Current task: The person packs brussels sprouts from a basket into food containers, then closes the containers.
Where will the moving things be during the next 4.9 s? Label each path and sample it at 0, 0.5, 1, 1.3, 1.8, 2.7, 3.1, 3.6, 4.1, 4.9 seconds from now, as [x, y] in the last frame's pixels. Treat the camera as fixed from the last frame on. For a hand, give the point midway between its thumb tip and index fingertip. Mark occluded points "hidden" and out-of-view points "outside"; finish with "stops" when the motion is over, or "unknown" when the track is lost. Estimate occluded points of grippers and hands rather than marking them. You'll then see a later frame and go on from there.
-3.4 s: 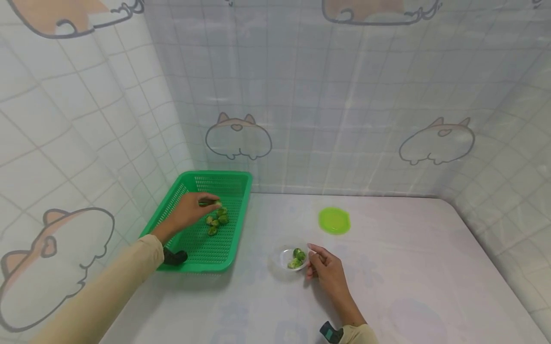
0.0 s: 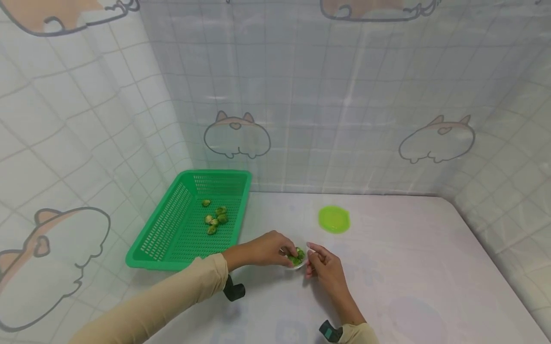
left hand: [288, 265] [286, 262] [280, 249] [274, 241] [259, 231] [216, 207] [205, 206] [200, 211] [201, 217] [201, 220]

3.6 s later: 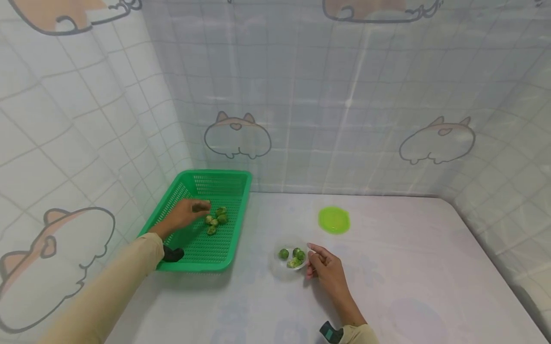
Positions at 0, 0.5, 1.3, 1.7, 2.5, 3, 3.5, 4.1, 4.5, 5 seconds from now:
pale yellowish brussels sprout: [209, 219] [209, 218] [209, 219] [207, 216] [212, 205] [217, 203] [229, 208] [251, 220] [265, 227] [282, 243]
left hand: [200, 211] [201, 217] [202, 220] [199, 217] [204, 208] [209, 206] [221, 210] [243, 222] [258, 229] [276, 246]

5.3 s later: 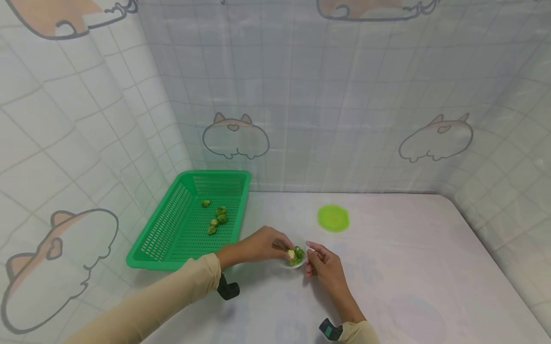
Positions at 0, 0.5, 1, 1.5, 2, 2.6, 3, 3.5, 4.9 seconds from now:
left hand: [284, 258] [288, 262] [288, 263] [285, 261] [282, 250] [273, 240] [262, 232] [245, 216] [203, 197]

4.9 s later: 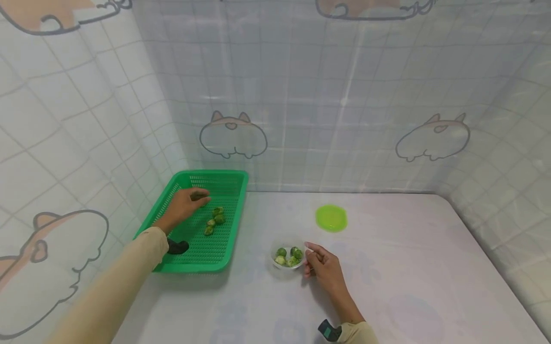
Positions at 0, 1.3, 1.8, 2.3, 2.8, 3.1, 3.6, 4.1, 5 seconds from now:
small light green brussels sprout: hidden [203, 202] [203, 201] [206, 198] [214, 193] [220, 194] [237, 202] [256, 216] [289, 253]
left hand: [200, 198] [196, 202] [195, 202] [199, 198] [206, 195] [213, 196] [230, 205] [249, 219] [282, 256]

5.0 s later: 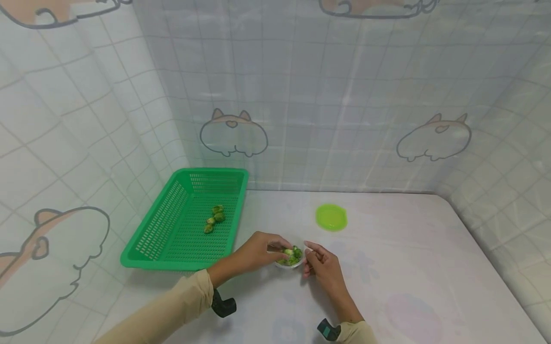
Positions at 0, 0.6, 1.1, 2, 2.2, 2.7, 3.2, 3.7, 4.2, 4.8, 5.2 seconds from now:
small light green brussels sprout: [288, 252] [294, 259] [294, 260] [289, 262] stops
left hand: [282, 256] [289, 264] [289, 264] [286, 261] [284, 257] [262, 240] [222, 225] [202, 222] [195, 219] [210, 214] [213, 217]

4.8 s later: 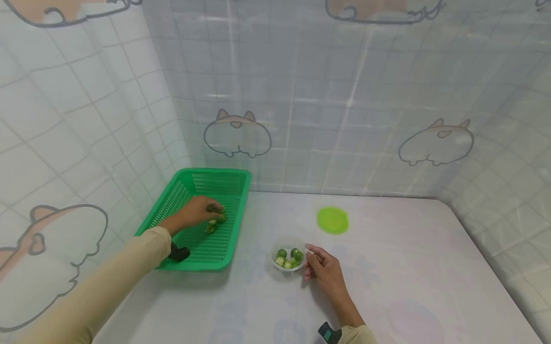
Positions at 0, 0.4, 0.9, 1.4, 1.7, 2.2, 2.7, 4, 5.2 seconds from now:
large green brussels sprout: [221, 218] [222, 217] [221, 217] [221, 214] [221, 208] [223, 205] [231, 206] [287, 247] [296, 260]
left hand: [212, 214] [215, 217] [215, 218] [213, 213] [212, 209] [214, 207] [222, 208] [280, 248] [290, 264]

